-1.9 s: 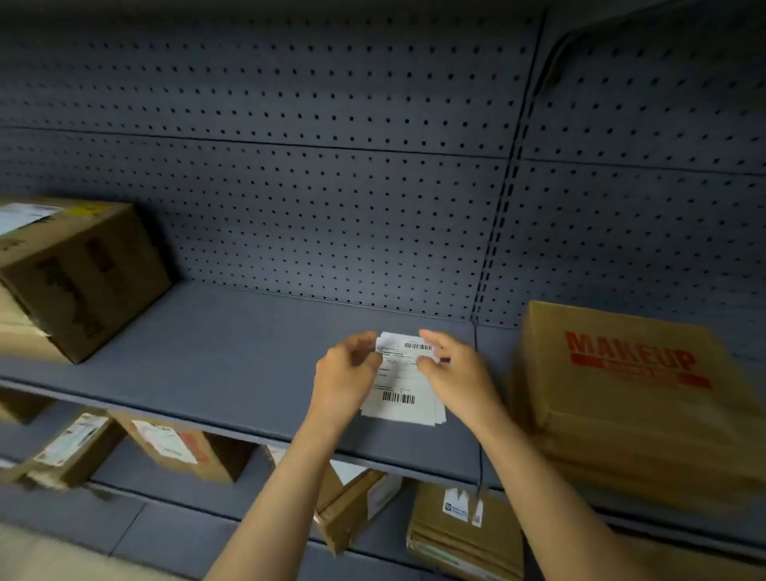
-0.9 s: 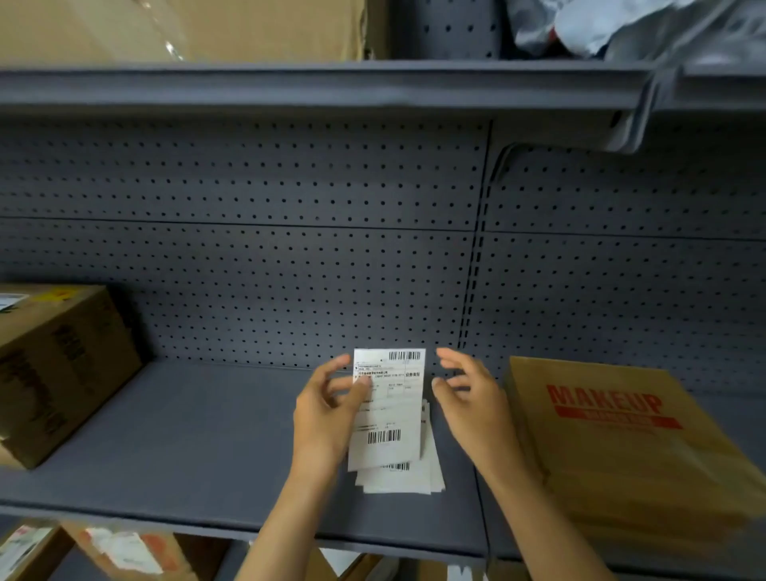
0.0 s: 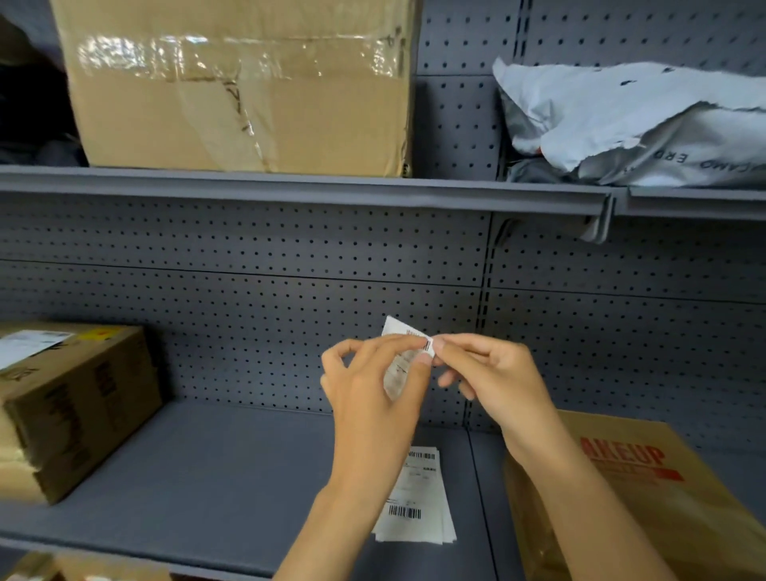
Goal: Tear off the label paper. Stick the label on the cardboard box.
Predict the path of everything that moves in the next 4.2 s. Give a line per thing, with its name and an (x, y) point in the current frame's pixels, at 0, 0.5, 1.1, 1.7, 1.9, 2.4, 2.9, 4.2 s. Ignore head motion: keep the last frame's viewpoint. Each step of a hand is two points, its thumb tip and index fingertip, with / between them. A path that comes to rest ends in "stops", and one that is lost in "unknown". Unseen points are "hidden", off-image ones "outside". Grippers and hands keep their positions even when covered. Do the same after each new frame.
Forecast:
white printed shipping label: (403, 357) (417, 381) (423, 393) (408, 387) (411, 379) (375, 350) (324, 336) (273, 439)
translucent white backing paper: hidden hidden hidden (415, 388) (423, 385) (423, 354) (434, 353) (409, 512)
left hand: (427, 353)/(429, 342) (420, 347)/(433, 339) (428, 353)/(435, 344) (381, 355)/(395, 352) (366, 350)/(379, 348) (327, 340)/(341, 337) (251, 350)/(264, 349) (246, 394)/(248, 411)
right hand: (440, 340)/(429, 339) (435, 348)/(422, 347) (432, 350)/(422, 352) (428, 371)/(420, 370) (440, 364)/(430, 368) (468, 362)/(452, 368) (509, 359)/(492, 363) (411, 447)/(421, 476)

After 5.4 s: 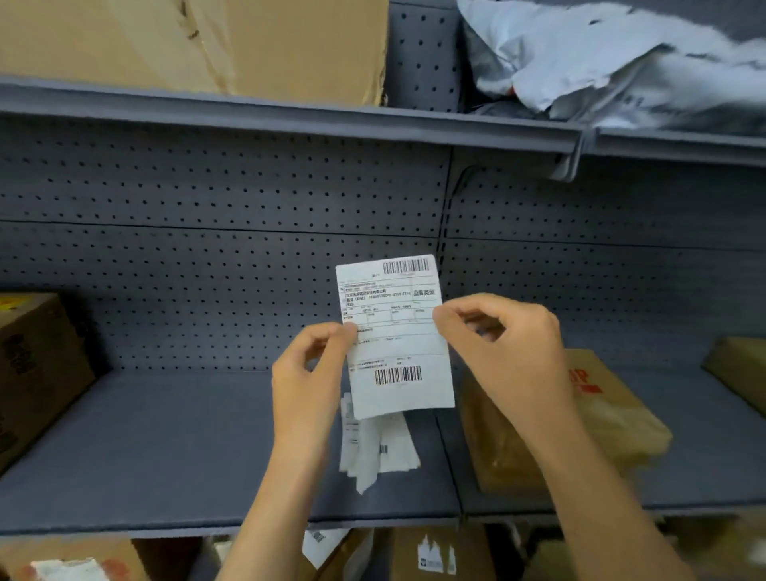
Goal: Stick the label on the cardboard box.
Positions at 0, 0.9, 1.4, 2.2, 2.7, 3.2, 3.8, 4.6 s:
white printed shipping label: (396, 337) (595, 358) (577, 379) (567, 384) stops
left hand: (348, 327)/(356, 337) (540, 341)/(538, 354) (530, 359)/(532, 371) (526, 369)/(519, 386) (531, 373)/(517, 382) (543, 365)/(533, 350) (536, 374)/(518, 352) (540, 381)/(527, 361)
right hand: (446, 317)/(439, 319) (614, 334)/(611, 344) (596, 357)/(593, 370) (589, 365)/(589, 383) (590, 369)/(590, 386) (574, 356)/(558, 345) (571, 370)/(556, 356) (583, 378)/(564, 361)

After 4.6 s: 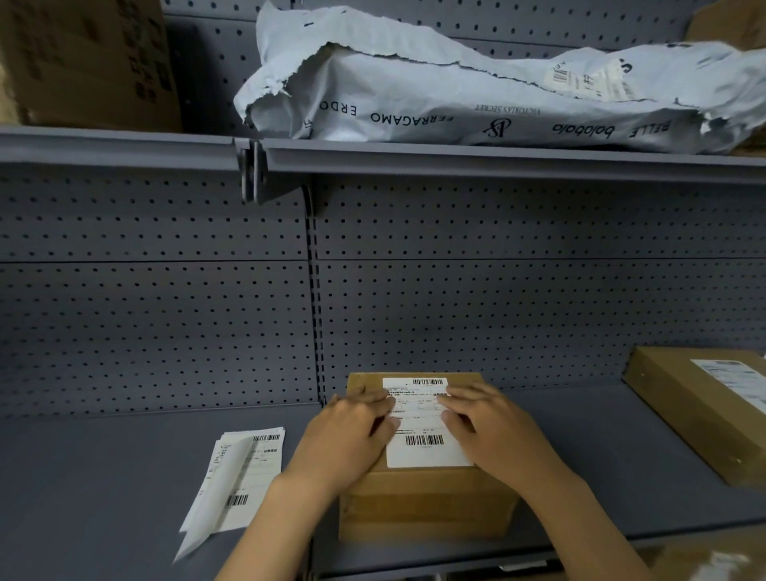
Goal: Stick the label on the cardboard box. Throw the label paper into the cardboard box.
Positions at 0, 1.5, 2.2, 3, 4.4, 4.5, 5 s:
translucent white backing paper: (215, 495) (215, 495) (215, 495) (215, 495) (215, 495) (215, 495) (219, 510)
left hand: (397, 414)/(396, 390) (393, 436)/(401, 425) (394, 439)/(373, 383) (393, 449)/(351, 377) (184, 487)/(207, 461) (199, 494)/(217, 471) (201, 496)/(216, 475)
right hand: (447, 407)/(437, 388) (451, 432)/(441, 420) (446, 431)/(456, 403) (466, 441)/(479, 409) (221, 438)/(214, 428) (224, 447)/(219, 438) (228, 475)/(230, 467)

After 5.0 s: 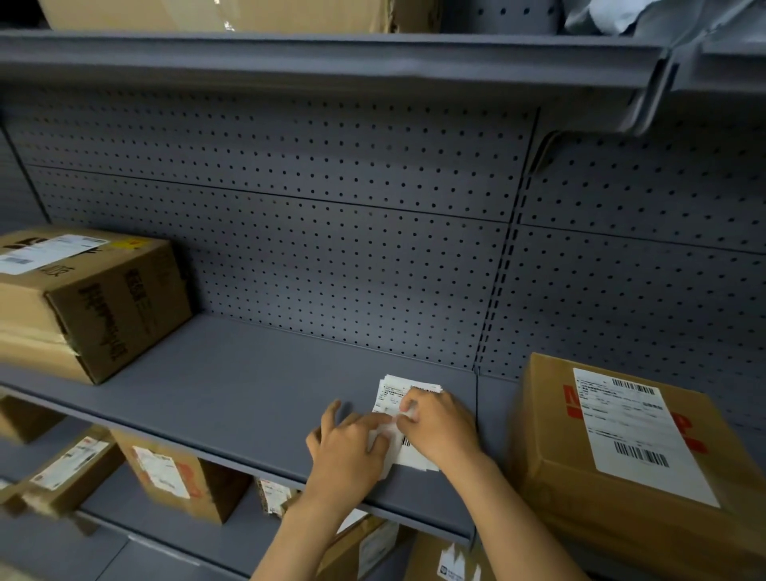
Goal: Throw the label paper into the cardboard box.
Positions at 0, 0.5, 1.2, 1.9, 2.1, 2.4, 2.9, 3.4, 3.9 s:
translucent white backing paper: (390, 443) (395, 429) (115, 542) hidden hidden hidden outside outside outside
left hand: (380, 427)/(389, 412) (368, 416)/(369, 394) (38, 554)/(59, 557) unknown
right hand: (400, 416)/(399, 408) (420, 396)/(392, 388) (160, 492)/(130, 490) unknown

